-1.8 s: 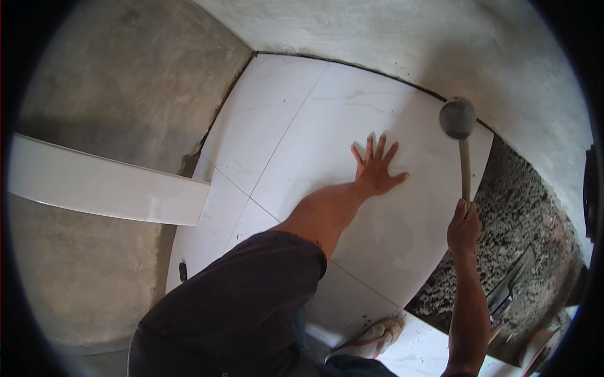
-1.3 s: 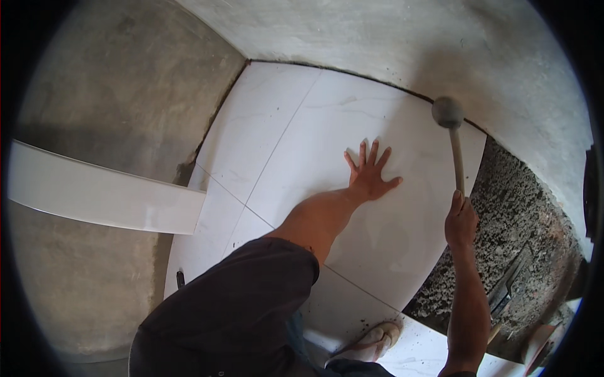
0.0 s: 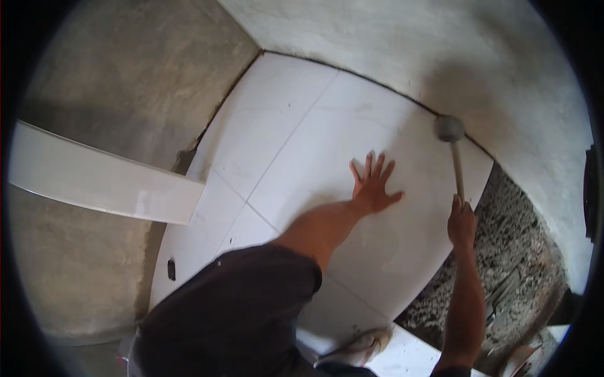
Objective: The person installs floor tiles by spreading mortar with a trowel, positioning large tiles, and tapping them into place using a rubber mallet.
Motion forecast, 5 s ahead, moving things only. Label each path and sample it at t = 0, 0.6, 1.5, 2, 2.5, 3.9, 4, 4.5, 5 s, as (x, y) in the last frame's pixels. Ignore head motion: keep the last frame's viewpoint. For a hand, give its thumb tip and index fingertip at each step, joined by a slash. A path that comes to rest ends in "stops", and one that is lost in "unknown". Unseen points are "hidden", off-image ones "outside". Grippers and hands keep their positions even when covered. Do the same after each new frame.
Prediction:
rubber mallet with wooden handle: (455, 153) (484, 175) (450, 188) (456, 183) (460, 220) (403, 264) (373, 268) (378, 278) (389, 289)
right hand: (455, 201)/(457, 214) (456, 216)/(455, 227) (454, 226)/(453, 239) (469, 222)/(464, 235) (459, 230)/(462, 240) (406, 307)/(413, 316) (388, 317)/(397, 321) (383, 325)/(389, 330) (384, 331)/(391, 336)

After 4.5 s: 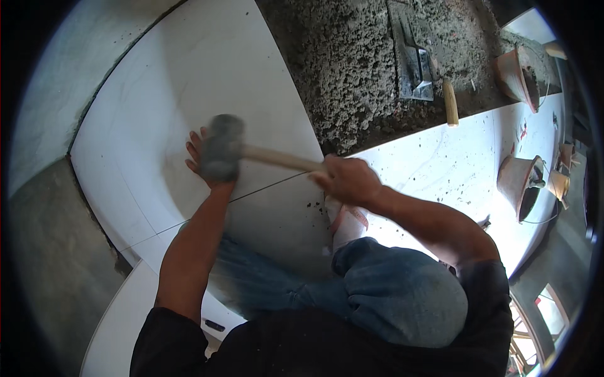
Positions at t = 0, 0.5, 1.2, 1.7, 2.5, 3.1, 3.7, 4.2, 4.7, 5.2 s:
rubber mallet with wooden handle: (255, 154) (284, 146) (274, 158) (285, 62) (292, 124) (278, 56) (255, 80) (282, 76) (285, 44) (273, 57)
left hand: (221, 143)/(206, 127) (219, 143)/(202, 130) (222, 142)/(208, 128) (317, 178)/(308, 149) (167, 38)/(149, 35) (129, 105)/(112, 111) (141, 139)/(122, 146) unknown
right hand: (317, 177)/(335, 171) (332, 178)/(349, 173) (327, 150)/(346, 145) (327, 89)/(347, 105) (316, 131)/(329, 120) (290, 80)/(312, 83) (272, 94)/(290, 88) (282, 75)/(299, 74) (290, 65)/(306, 73) (288, 76)/(310, 84)

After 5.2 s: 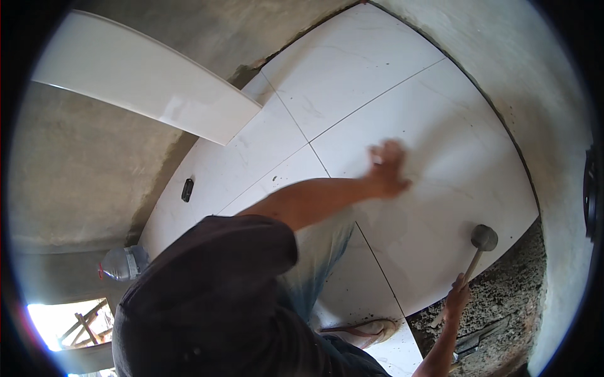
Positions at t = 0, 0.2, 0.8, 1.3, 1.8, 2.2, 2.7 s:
rubber mallet with wooden handle: (477, 255) (477, 261) (497, 252) (508, 248) (499, 288) (404, 367) (407, 374)
left hand: (403, 183)/(396, 150) (424, 198)/(425, 167) (382, 126)/(371, 104) (481, 128)/(479, 104) (446, 269)/(466, 254) (392, 310)/(401, 307) (396, 308)/(399, 306)
right hand: (464, 273)/(455, 283) (462, 277)/(451, 288) (484, 269)/(475, 275) (494, 262)/(490, 266) (484, 300)/(469, 304) (391, 366)/(378, 365) (405, 375)/(407, 375)

